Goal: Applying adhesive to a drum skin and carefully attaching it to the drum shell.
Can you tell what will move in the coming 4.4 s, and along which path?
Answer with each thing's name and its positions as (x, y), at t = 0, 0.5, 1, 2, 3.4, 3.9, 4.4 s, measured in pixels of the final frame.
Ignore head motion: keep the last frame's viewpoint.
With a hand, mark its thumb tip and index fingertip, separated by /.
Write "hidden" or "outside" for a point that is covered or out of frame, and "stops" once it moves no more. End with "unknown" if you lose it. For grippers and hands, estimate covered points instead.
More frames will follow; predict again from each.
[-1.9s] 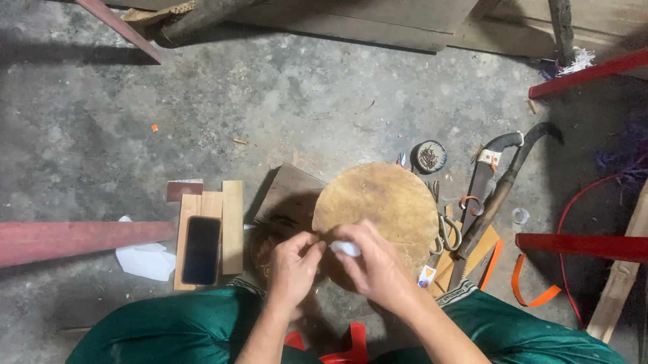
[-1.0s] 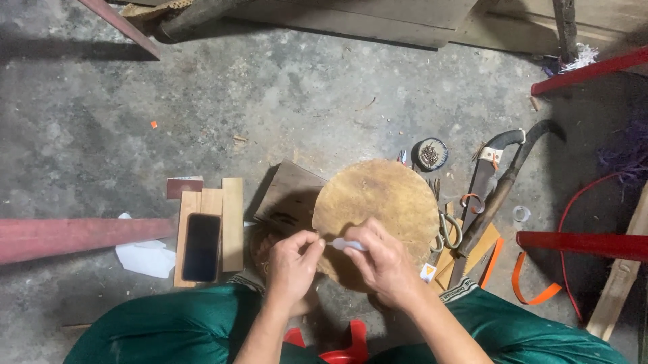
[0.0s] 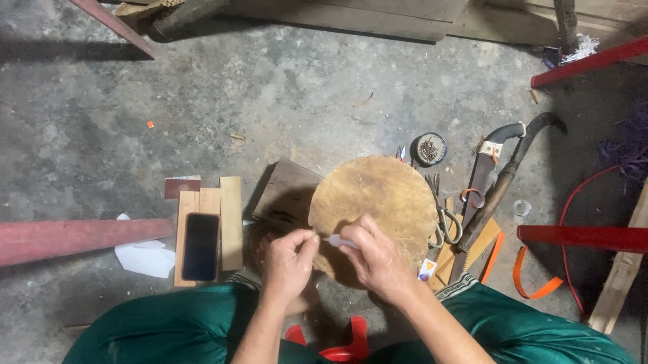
small white glue bottle: (342, 242) (348, 240) (361, 238) (405, 234) (359, 242) (373, 239) (431, 220)
left hand: (314, 242)/(318, 239) (314, 240)/(318, 240) (313, 240)/(316, 240) (348, 274)/(346, 219) (348, 274)/(347, 221) (343, 277)/(345, 223) (312, 245)/(297, 234)
right hand: (339, 244)/(340, 239) (347, 245)/(346, 241) (361, 241)/(361, 239) (406, 235)/(404, 230) (358, 242)/(361, 240) (374, 239)/(373, 237) (432, 223)/(436, 216)

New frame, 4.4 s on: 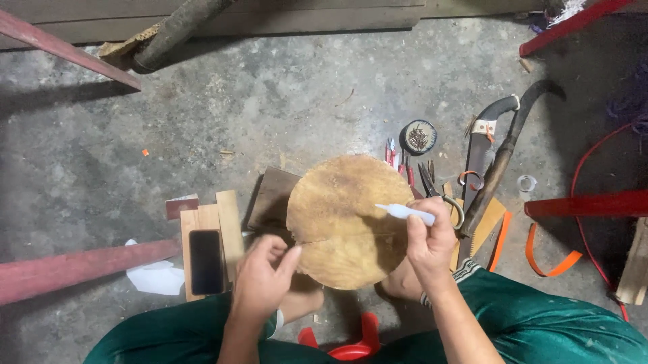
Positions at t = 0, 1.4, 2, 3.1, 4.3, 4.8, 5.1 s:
small white glue bottle: (407, 212) (339, 141) (337, 141) (336, 145) (461, 201) (456, 248) (422, 233)
left hand: (297, 253)/(282, 244) (306, 251)/(291, 225) (305, 254)/(296, 229) (301, 244)/(300, 236) stops
right hand: (409, 216)/(411, 209) (340, 141)/(342, 138) (336, 139)/(340, 137) (338, 145)/(341, 142) (471, 205)/(474, 197) (456, 220)/(453, 220) (428, 230)/(421, 212)

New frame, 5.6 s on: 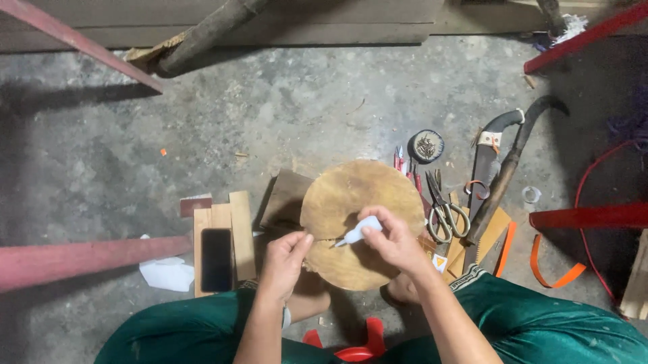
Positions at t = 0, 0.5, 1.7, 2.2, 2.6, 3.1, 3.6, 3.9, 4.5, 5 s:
small white glue bottle: (359, 231) (368, 212) (355, 195) (357, 195) (356, 195) (358, 190) (428, 210) (414, 224) (378, 229) (399, 231)
left hand: (307, 238)/(316, 238) (317, 260)/(321, 262) (311, 255)/(317, 250) (311, 255)/(315, 252) (311, 251)/(314, 239) (309, 242)/(312, 238) (308, 242)/(312, 239) (311, 241)/(314, 241) stops
right hand: (364, 231)/(358, 220) (362, 182)/(351, 178) (337, 164)/(343, 160) (340, 164)/(346, 159) (339, 165)/(345, 161) (345, 163)/(344, 154) (434, 211)/(429, 183) (419, 219)/(412, 205) (379, 233)/(372, 219) (406, 238)/(403, 220)

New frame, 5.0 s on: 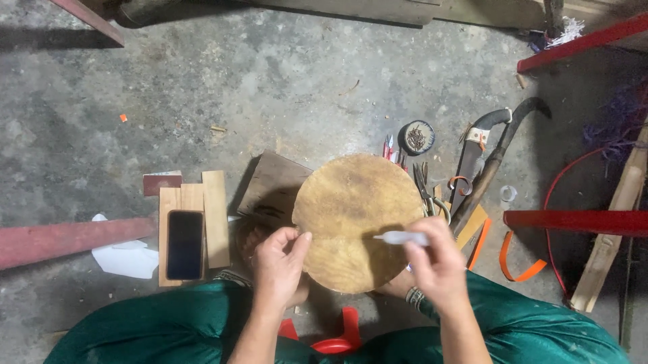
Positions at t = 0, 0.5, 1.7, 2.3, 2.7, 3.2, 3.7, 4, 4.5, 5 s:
small white glue bottle: (402, 238) (434, 229) (404, 262) (497, 264) (481, 256) (377, 238) (403, 208) (370, 219) (361, 230) (411, 199)
round tan drum skin disc: (358, 222) (357, 222) (352, 222) (484, 181) (481, 178) (340, 202) (347, 198) stops
orange wooden drum shell: hidden hidden hidden (377, 226) (297, 164) (188, 106) (213, 100) stops
left hand: (308, 240)/(309, 241) (365, 290)/(361, 224) (328, 262)/(306, 214) (344, 219)/(322, 179) (244, 158)/(240, 132) (149, 126)/(140, 110) (277, 167)/(264, 152) (317, 240)/(323, 198) (313, 239)/(318, 199) (311, 240)/(317, 198)
right hand: (408, 245)/(408, 226) (443, 232)/(442, 210) (397, 232)/(401, 245) (510, 233)/(507, 229) (491, 225)/(483, 223) (373, 219)/(370, 227) (403, 207)/(402, 204) (374, 219)/(371, 212) (364, 227)/(361, 221) (416, 199)/(417, 195)

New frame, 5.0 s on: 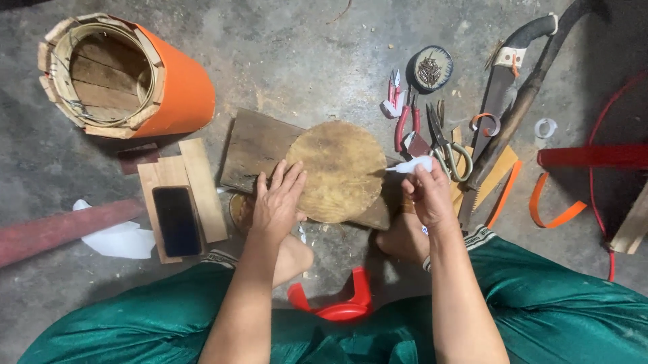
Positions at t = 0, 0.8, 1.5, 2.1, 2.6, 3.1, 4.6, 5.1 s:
small white glue bottle: (412, 166) (374, 170) (371, 170) (370, 170) (331, 188) (325, 190) (315, 193) (312, 193)
left hand: (302, 222)/(304, 175) (305, 218)/(305, 176) (309, 217)/(304, 177) (307, 208)/(305, 180) stops
right hand: (417, 165)/(419, 160) (381, 168)/(378, 169) (378, 169)/(376, 170) (377, 169)/(375, 171) (334, 190)/(333, 186) (326, 192)/(325, 188) (317, 195)/(315, 186) (317, 195)/(316, 187)

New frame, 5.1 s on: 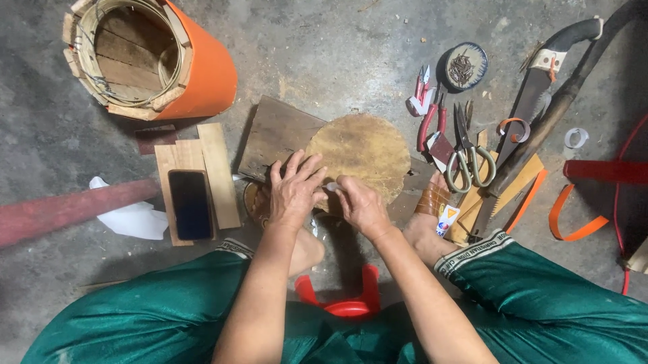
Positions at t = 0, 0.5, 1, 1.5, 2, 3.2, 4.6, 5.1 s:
small white glue bottle: (332, 187) (340, 185) (347, 182) (346, 183) (345, 183) (355, 183) (375, 178) (400, 174)
right hand: (336, 190)/(336, 182) (346, 190)/(343, 181) (354, 187)/(352, 180) (350, 187)/(349, 181) (352, 186)/(348, 181) (358, 187)/(359, 179) (380, 183)/(380, 175) (401, 178)/(402, 169)

